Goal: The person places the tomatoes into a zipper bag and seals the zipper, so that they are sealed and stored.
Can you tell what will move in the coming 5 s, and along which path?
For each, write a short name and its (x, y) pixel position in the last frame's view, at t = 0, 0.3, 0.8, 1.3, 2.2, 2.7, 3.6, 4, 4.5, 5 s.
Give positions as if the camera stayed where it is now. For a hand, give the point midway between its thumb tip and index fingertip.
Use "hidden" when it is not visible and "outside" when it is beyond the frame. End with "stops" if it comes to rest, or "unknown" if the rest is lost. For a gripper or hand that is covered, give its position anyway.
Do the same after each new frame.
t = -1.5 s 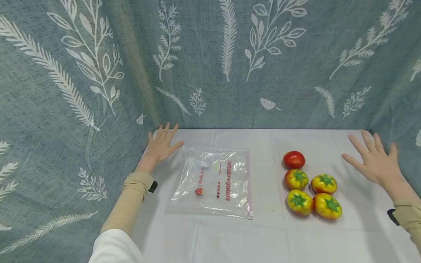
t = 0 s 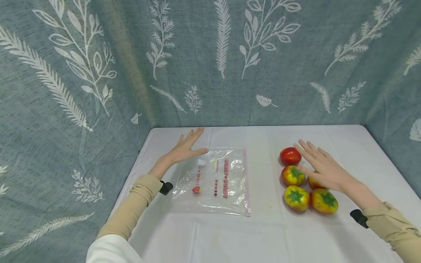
left hand: (198, 138) (206, 143) (216, 153) (224, 164) (231, 177) (230, 179) (227, 174) (225, 172) stops

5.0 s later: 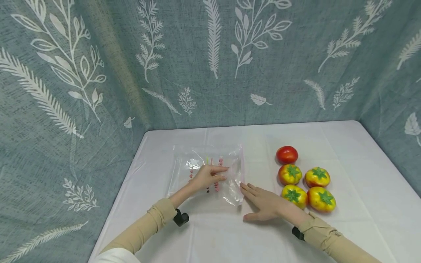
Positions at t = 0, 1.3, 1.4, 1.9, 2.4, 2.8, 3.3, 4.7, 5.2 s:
right hand: (233, 200) (235, 185) (236, 183) (243, 174) (249, 168) (262, 161) (278, 156) (307, 158) (308, 167)

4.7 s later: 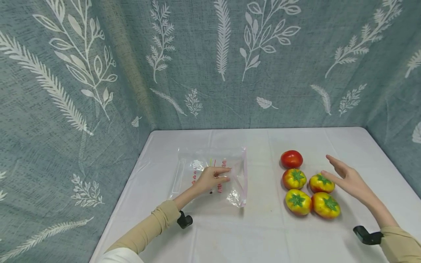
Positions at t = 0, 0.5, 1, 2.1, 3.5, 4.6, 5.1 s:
yellow-red tomato with green stem: (322, 184) (322, 184) (322, 184) hidden (326, 174) (324, 166) (320, 163)
right hand: (313, 162) (313, 172) (312, 176) unknown

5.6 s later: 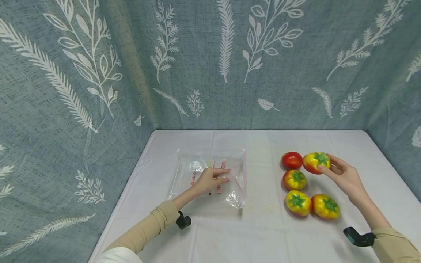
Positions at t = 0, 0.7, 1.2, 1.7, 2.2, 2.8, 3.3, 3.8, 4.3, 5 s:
yellow-red tomato with green stem: (316, 163) (310, 161) (304, 161) (296, 160) (290, 160) (283, 161) (276, 163) (267, 166) (259, 168) (250, 176)
right hand: (313, 159) (306, 158) (300, 156) (292, 156) (286, 156) (279, 157) (271, 158) (263, 161) (254, 164) (244, 171)

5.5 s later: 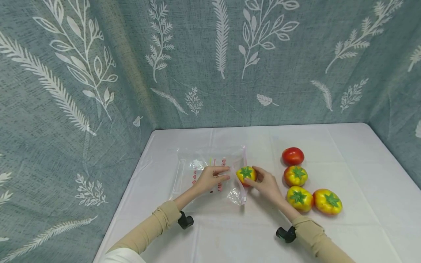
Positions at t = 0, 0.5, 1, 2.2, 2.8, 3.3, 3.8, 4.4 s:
yellow-red tomato with green stem: (246, 176) (238, 178) (233, 179) (228, 178) stops
right hand: (239, 171) (232, 175) (227, 175) (223, 172) (230, 170) (235, 167) (241, 159) (254, 147)

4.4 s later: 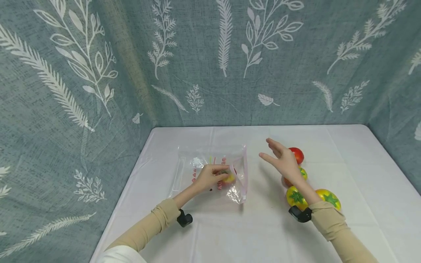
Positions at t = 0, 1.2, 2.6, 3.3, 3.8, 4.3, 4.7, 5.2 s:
red tomato: (295, 156) (295, 156) (295, 156) (292, 158) (293, 155) (292, 146) (295, 142) (295, 142)
right hand: (254, 146) (281, 134) (285, 151) (283, 153) (284, 150) (285, 142) (287, 138) (288, 137)

